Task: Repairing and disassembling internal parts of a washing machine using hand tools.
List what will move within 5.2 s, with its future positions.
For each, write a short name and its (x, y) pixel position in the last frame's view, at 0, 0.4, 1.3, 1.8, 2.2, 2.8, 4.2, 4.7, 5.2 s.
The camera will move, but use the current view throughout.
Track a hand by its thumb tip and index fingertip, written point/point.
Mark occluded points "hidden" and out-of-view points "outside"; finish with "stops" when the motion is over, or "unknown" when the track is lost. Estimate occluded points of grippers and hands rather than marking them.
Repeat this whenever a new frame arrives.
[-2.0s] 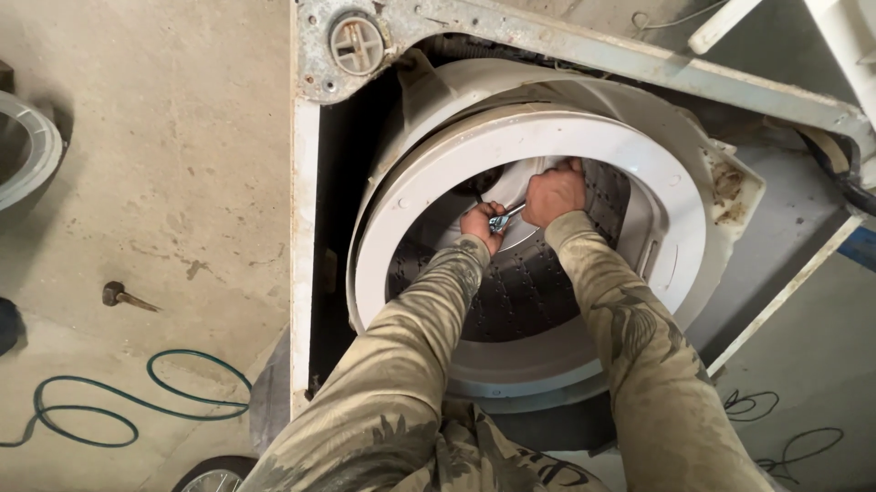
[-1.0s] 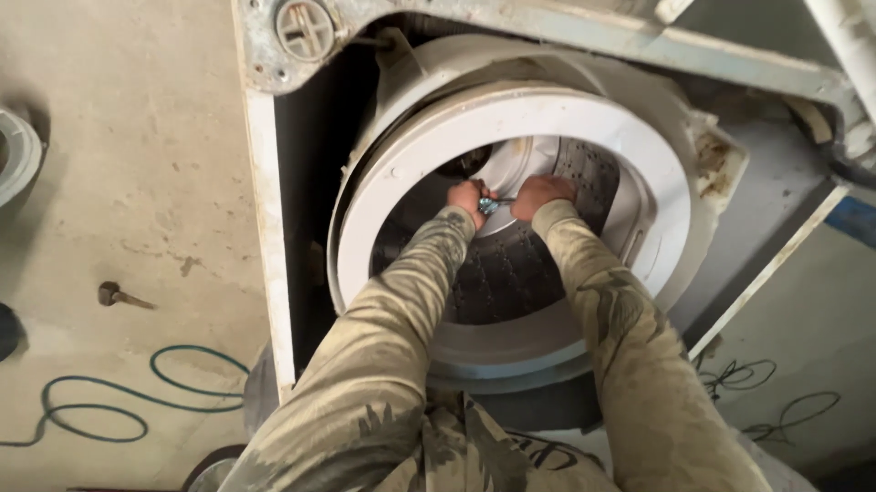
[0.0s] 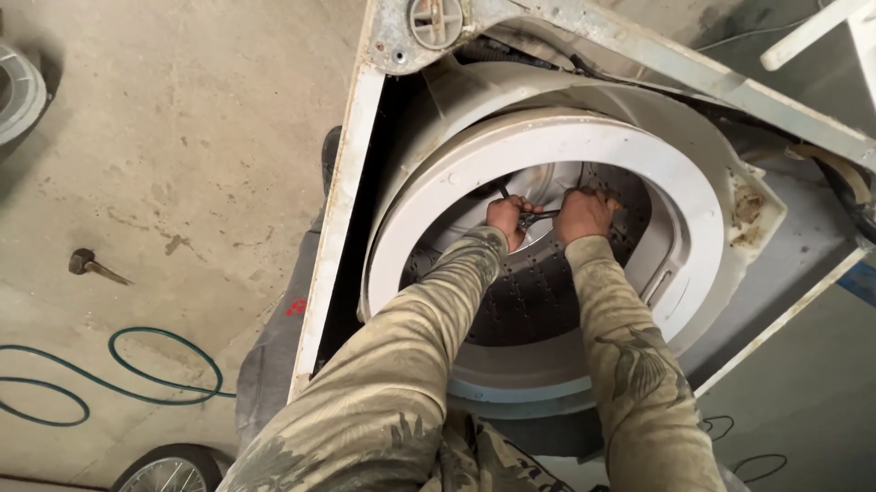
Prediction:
chrome ratchet wrench with extension: (534, 219) (532, 216) (524, 201) (524, 199) (523, 200) (532, 194) (519, 200) (528, 195) (527, 213)
perforated steel washer drum with white rim: (545, 256) (545, 254) (543, 249) (538, 247) (528, 250) (536, 239) (525, 247) (532, 237) (534, 235)
left hand: (521, 199)/(524, 199) (517, 199)/(520, 200) (508, 191)/(509, 188) (509, 183)/(513, 183) (510, 173)/(512, 172) (515, 178)/(523, 176) (504, 182)/(505, 183) (515, 184)/(516, 183) (516, 203)/(517, 201)
right hand: (566, 213)/(570, 208) (562, 205)/(564, 200) (548, 193)/(554, 179) (550, 202)/(557, 195) (539, 208)/(551, 201) (558, 203)/(564, 196) (552, 197)/(559, 190) (559, 197)/(569, 186) (564, 206)/(570, 195)

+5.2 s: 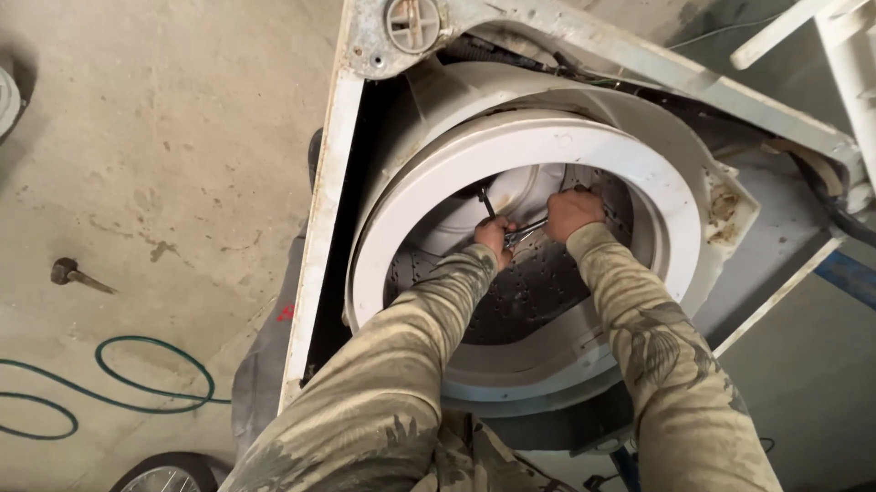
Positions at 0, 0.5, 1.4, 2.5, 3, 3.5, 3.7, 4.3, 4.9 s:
left hand: (507, 223)/(508, 222) (497, 222)/(498, 222) (494, 215)/(494, 219) (513, 246)/(519, 227) (511, 208)/(512, 211) (507, 212)/(509, 214) (506, 211)/(509, 217) (508, 208)/(510, 210) (499, 209)/(499, 202)
right hand: (555, 226)/(560, 216) (541, 219)/(542, 206) (536, 223)/(542, 214) (557, 238)/(561, 232) (549, 223)/(558, 219) (547, 225)/(556, 219) (549, 220)/(557, 214) (550, 216)/(553, 212) (537, 184)/(532, 169)

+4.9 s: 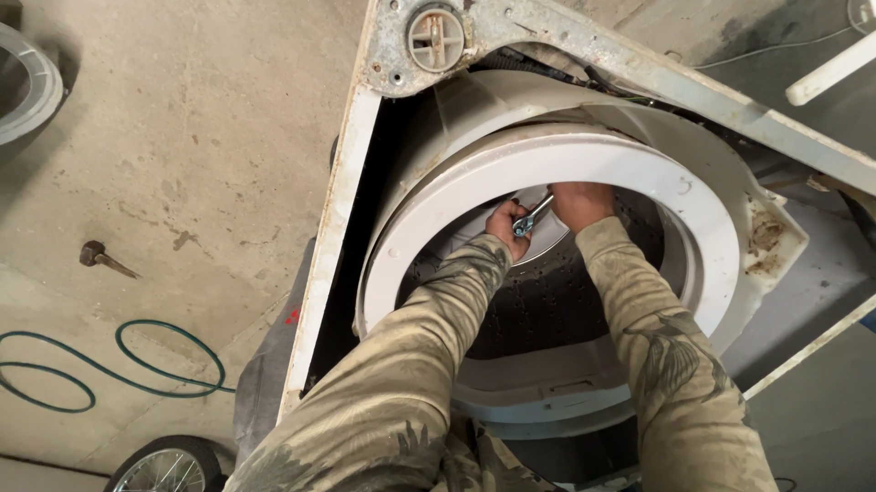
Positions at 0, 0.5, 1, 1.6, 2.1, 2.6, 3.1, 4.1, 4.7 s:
chrome ratchet wrench with extension: (530, 219) (530, 217) (531, 214) (542, 234) (517, 234) (519, 234) (516, 234) (516, 226) (509, 221)
perforated steel washer drum with white rim: (550, 271) (549, 271) (548, 267) (553, 276) (542, 265) (546, 267) (545, 269) (538, 275) (527, 270)
left hand: (518, 209)/(518, 203) (521, 203)/(519, 201) (521, 199)/(520, 196) (536, 219)/(542, 222) (511, 218)/(513, 220) (512, 217)/(514, 220) (512, 217)/(513, 220) (506, 210)/(505, 215) (506, 200)/(504, 205)
right hand: (557, 185)/(553, 169) (562, 202)/(562, 179) (564, 203)/(570, 167) (576, 218)/(586, 210) (549, 233)/(558, 228) (551, 229)/(559, 226) (556, 226)/(560, 228) (548, 224)/(557, 215) (549, 223)/(554, 220)

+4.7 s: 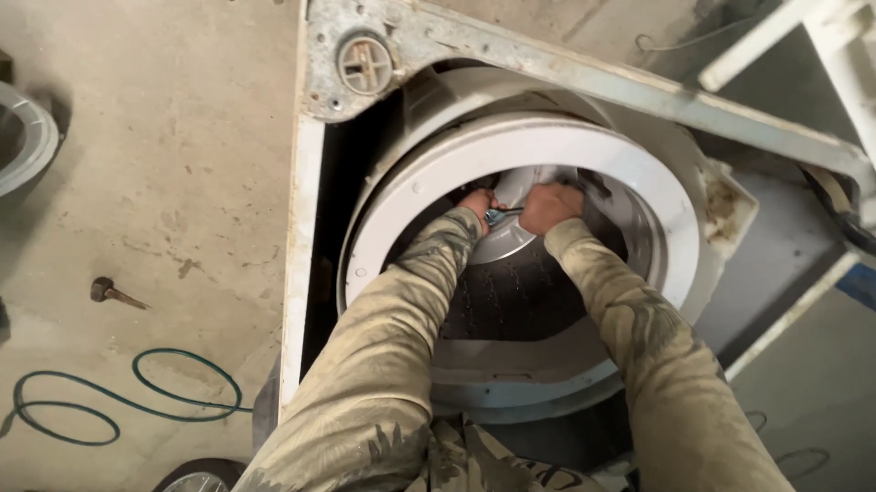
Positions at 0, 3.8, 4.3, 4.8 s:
chrome ratchet wrench with extension: (501, 213) outside hidden hidden
perforated steel washer drum with white rim: (521, 260) hidden (579, 162) (579, 162)
left hand: (495, 192)/(494, 198) outside outside outside

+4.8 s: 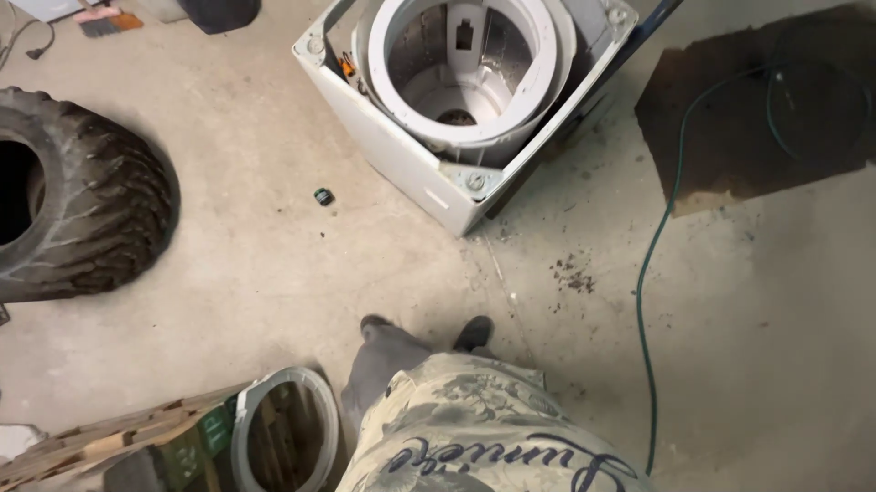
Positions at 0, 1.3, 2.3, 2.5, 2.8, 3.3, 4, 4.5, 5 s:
perforated steel washer drum with white rim: (463, 57) (480, 110) (483, 69) (475, 77) stops
left hand: (324, 369)/(325, 349) (400, 85)/(373, 58) (393, 86)/(366, 46) (391, 95)/(365, 60) (389, 99)/(365, 67) (385, 97)/(364, 68) (388, 98)/(366, 67) stops
right hand: (528, 478)/(527, 467) (545, 79)/(523, 70) (455, 94)/(457, 94) (455, 111)/(458, 110) (440, 126)/(442, 124) (438, 132)/(437, 129) (427, 130)/(422, 121) (443, 141)/(439, 131) (457, 120)/(457, 115)

